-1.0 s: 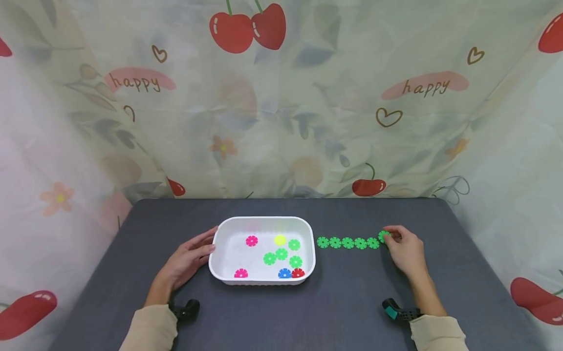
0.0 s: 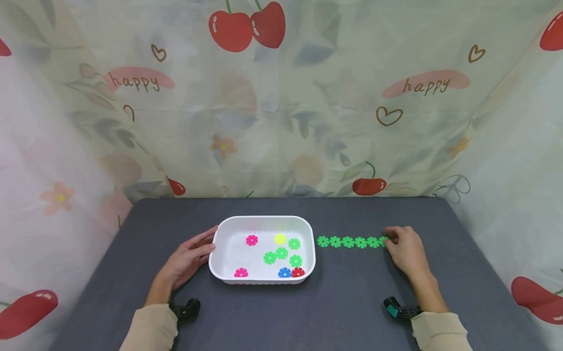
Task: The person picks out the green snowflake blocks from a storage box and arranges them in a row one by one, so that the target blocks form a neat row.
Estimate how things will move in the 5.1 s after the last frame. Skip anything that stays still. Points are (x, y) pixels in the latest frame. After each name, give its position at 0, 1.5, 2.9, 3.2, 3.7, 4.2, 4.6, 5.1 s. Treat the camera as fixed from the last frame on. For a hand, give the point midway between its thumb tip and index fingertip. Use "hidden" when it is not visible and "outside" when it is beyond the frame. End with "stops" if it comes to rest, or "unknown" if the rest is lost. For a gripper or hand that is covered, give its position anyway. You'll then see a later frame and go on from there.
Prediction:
right hand: (382, 232) (361, 208) (322, 214) (310, 216) (288, 228) (273, 239) (264, 243) (258, 247)

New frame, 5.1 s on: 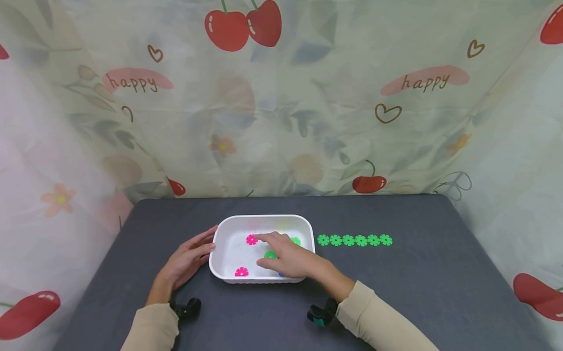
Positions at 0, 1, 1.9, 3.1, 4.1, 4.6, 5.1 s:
green snowflake block: (269, 255) (260, 258) (260, 257) (262, 236) (290, 222) (310, 220) (329, 219)
right hand: (258, 246) (254, 239) (257, 251) (257, 235) (287, 217) (306, 215) (325, 213)

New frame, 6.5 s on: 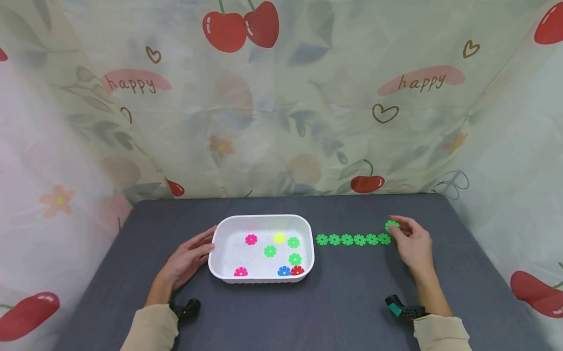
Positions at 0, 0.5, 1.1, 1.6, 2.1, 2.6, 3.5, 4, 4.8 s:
green snowflake block: (391, 226) (399, 232) (398, 236) stops
right hand: (386, 218) (394, 225) (394, 229) (393, 231) (403, 220) (393, 208) (359, 204) (338, 207) (298, 216)

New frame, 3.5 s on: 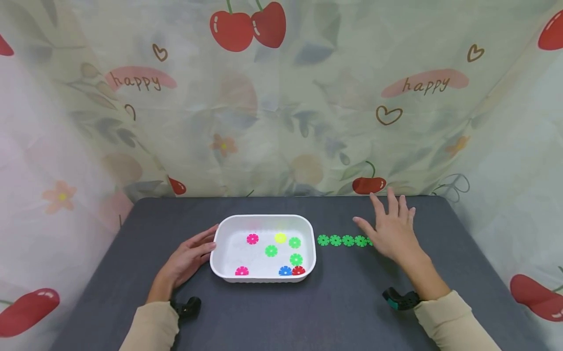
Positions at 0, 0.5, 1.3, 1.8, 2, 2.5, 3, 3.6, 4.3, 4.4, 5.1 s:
right hand: (361, 205) (340, 208) (300, 216) unknown

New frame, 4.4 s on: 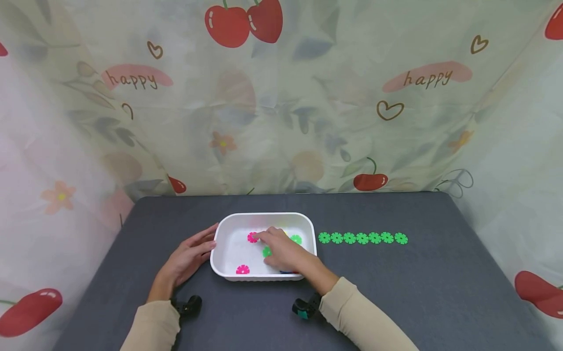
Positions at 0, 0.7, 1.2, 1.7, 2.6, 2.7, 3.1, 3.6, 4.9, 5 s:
green snowflake block: (267, 252) (269, 252) (269, 243) (276, 232) (304, 224) (309, 223) (325, 223) (349, 225) (406, 231) (410, 232)
right hand: (260, 245) (262, 251) (261, 246) (273, 228) (303, 216) (306, 216) (322, 216) (345, 218) (402, 223) (405, 224)

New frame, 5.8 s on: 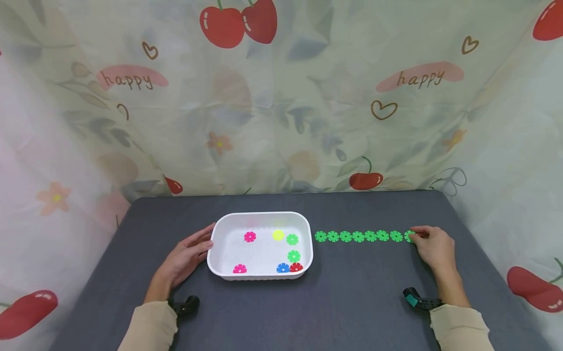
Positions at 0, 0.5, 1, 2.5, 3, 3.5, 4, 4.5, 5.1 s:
right hand: (406, 230) (412, 218) (397, 205) unknown

